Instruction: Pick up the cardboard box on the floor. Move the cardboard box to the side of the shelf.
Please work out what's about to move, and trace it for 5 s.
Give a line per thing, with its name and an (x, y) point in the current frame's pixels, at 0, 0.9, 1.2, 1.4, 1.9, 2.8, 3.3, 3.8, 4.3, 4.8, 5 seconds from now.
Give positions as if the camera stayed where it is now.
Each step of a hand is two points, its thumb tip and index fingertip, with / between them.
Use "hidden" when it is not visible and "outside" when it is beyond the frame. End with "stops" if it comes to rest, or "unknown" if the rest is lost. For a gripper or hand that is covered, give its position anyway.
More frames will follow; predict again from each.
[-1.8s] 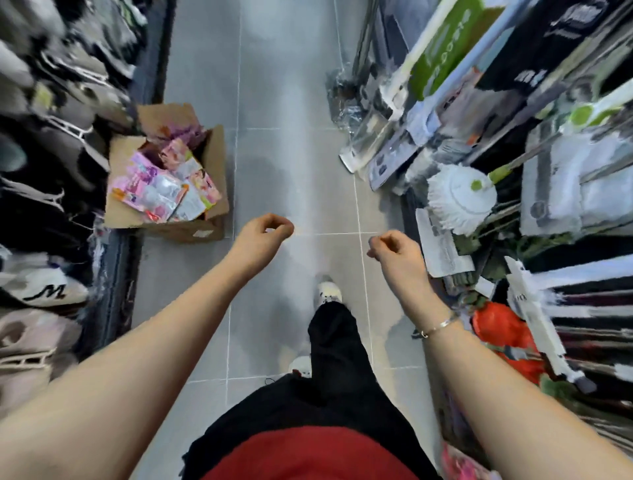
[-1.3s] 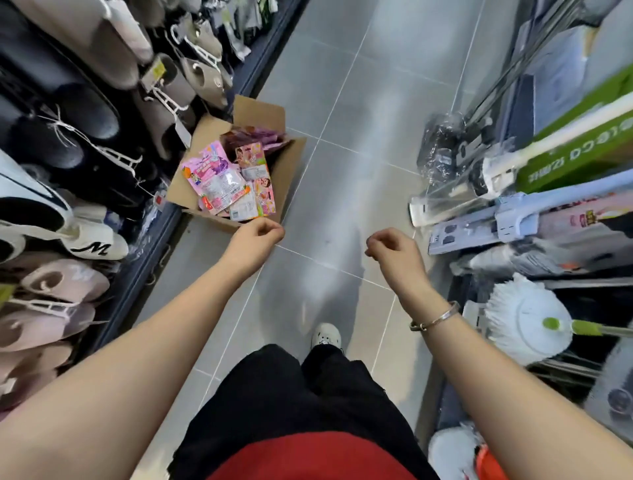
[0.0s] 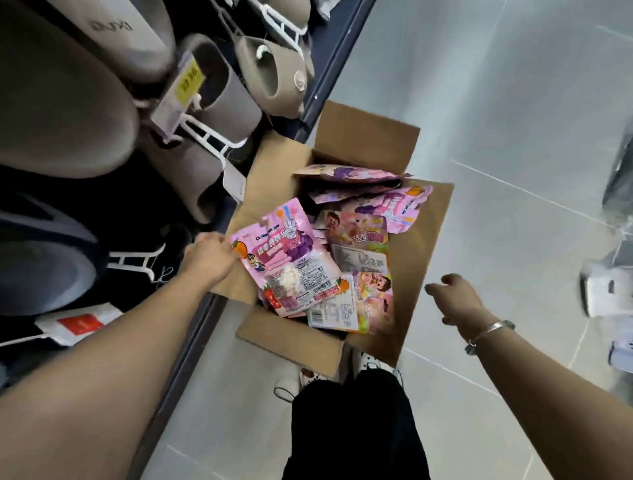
open cardboard box: (334, 242) (333, 245) (343, 258) (363, 268) (436, 339) outside outside outside outside outside outside
pink cartoon snack bag: (289, 259) (323, 287) (334, 299) (352, 316) (408, 399) outside outside outside outside outside outside
pink cartoon snack bag: (391, 206) (383, 200) (391, 211) (419, 222) (555, 324) outside outside outside outside outside outside
pink cartoon snack bag: (348, 173) (349, 172) (363, 180) (391, 185) (549, 264) outside outside outside outside outside outside
pink cartoon snack bag: (346, 193) (341, 191) (355, 199) (380, 206) (516, 281) outside outside outside outside outside outside
left hand: (236, 245)/(226, 241) (269, 233)/(264, 233) (275, 241)/(274, 245) (290, 248)/(287, 248) (370, 276)/(362, 269) outside outside outside outside outside outside
right hand: (426, 284)/(441, 278) (380, 262)/(383, 264) (398, 276)/(400, 275) (424, 296)/(425, 297) (521, 436)/(524, 433) outside outside outside outside outside outside

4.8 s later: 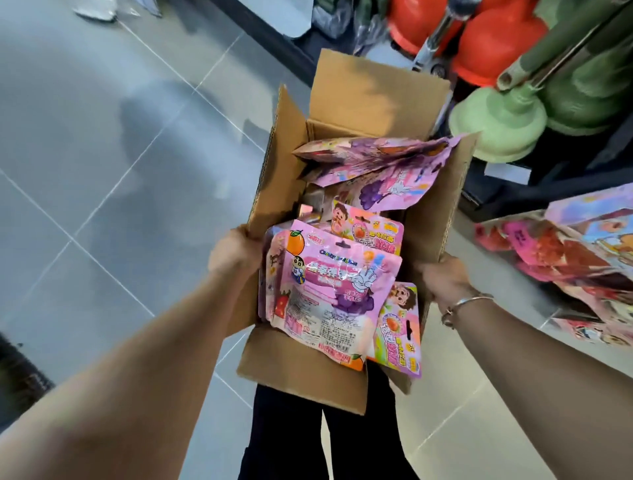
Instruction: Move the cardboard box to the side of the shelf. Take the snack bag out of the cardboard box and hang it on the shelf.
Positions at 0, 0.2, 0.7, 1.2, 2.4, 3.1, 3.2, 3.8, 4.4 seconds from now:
open cardboard box: (344, 240) (335, 241) (337, 235) (327, 248) stops
pink cartoon snack bag: (334, 295) (329, 292) (323, 289) (325, 294) hidden hidden hidden hidden hidden
pink cartoon snack bag: (391, 183) (375, 189) stops
pink cartoon snack bag: (361, 149) (342, 159) (336, 157) stops
pink cartoon snack bag: (348, 173) (333, 183) (327, 182) stops
left hand: (261, 233)/(255, 234) (258, 245)/(252, 247) (256, 240)/(230, 219) (333, 290)/(307, 266) unknown
right hand: (412, 263)/(413, 265) (401, 262)/(406, 265) (424, 253)/(441, 237) (359, 266)/(353, 273) unknown

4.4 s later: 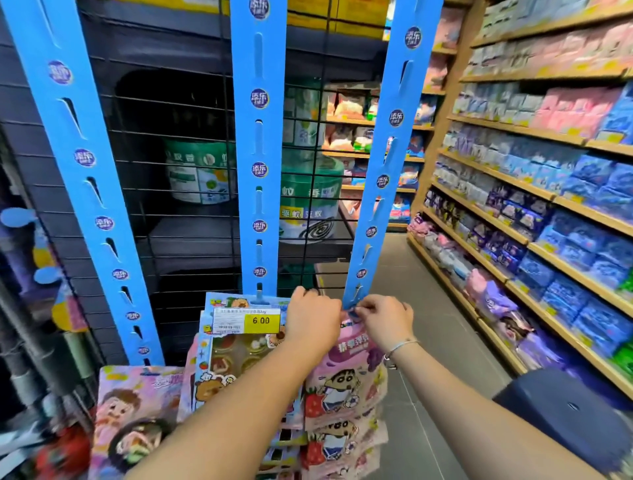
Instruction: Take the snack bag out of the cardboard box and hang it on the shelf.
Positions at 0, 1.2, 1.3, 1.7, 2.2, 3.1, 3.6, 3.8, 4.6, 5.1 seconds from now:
left hand: (345, 304)/(333, 306) (338, 302)/(335, 282) (313, 309)/(313, 287) (104, 426)/(119, 408) outside outside outside outside outside (103, 414)/(126, 403)
right hand: (360, 302)/(352, 310) (350, 294)/(360, 304) (327, 313)/(338, 327) outside/(143, 478) outside outside outside outside outside (134, 441)/(126, 432)

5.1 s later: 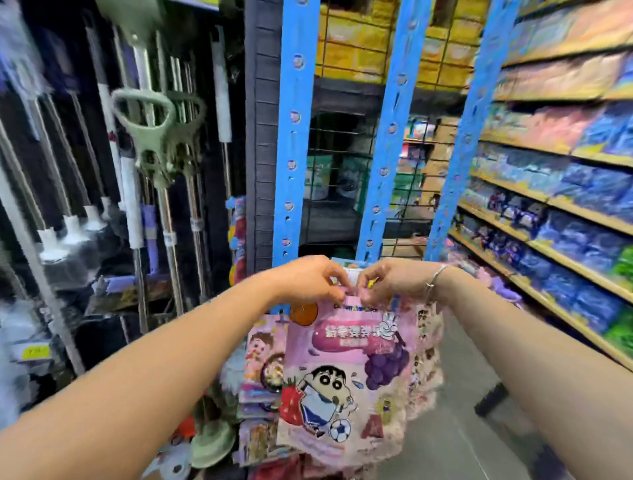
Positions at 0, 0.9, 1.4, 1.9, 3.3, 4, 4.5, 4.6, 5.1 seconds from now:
pink cartoon snack bag: (346, 376) (455, 257) (453, 247) (451, 256) hidden hidden hidden hidden hidden
left hand: (346, 295)/(350, 294) (450, 199)/(446, 205) (448, 185)/(441, 183) (442, 198)/(434, 190) outside outside outside outside outside
right hand: (362, 309)/(366, 300) (463, 204)/(460, 211) (461, 188)/(457, 195) (460, 201)/(467, 196) (153, 474)/(149, 473) outside outside outside outside

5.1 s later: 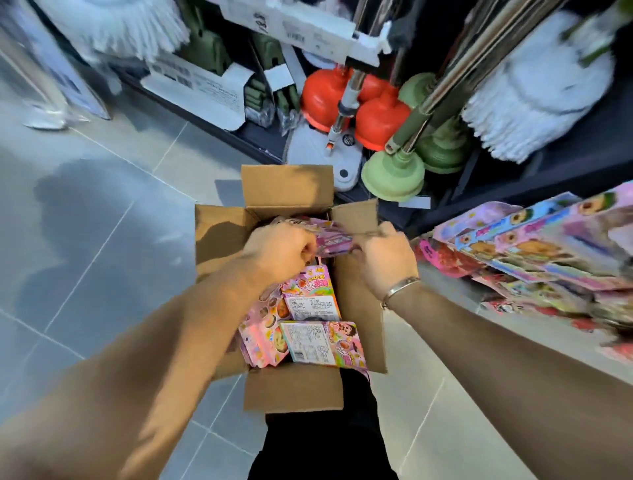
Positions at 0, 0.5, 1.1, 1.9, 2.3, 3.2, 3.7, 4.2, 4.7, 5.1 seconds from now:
pink cartoon snack bag: (326, 240) (462, 358) hidden hidden hidden hidden hidden hidden hidden hidden
left hand: (305, 247)/(315, 247) (531, 385)/(527, 372) unknown
right hand: (359, 249)/(352, 246) (597, 369)/(542, 352) unknown

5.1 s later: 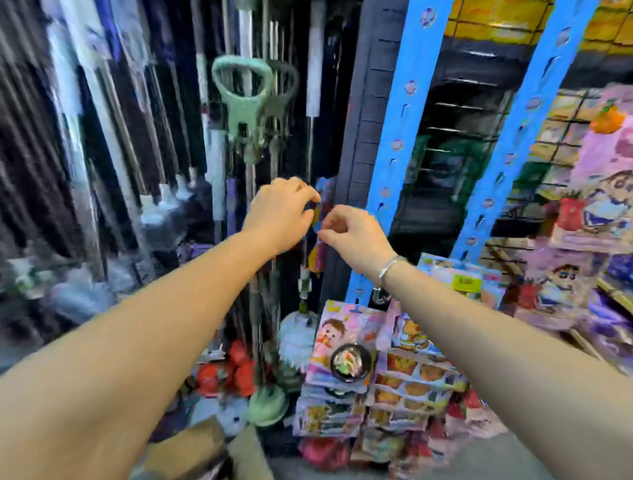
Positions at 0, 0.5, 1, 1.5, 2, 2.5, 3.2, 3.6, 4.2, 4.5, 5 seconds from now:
pink cartoon snack bag: hidden outside outside outside outside outside outside (325, 423) (555, 237) outside outside
left hand: (311, 207)/(316, 195) (134, 370)/(145, 360) (136, 479)/(144, 464) outside outside outside/(202, 446) (253, 445)/(251, 446) (329, 378)/(317, 370) (580, 153)/(569, 145) outside outside
right hand: (319, 233)/(321, 232) (193, 392)/(186, 388) (194, 453)/(197, 463) outside outside outside (272, 449)/(274, 453) (347, 381)/(349, 375) (589, 137)/(614, 138) outside outside

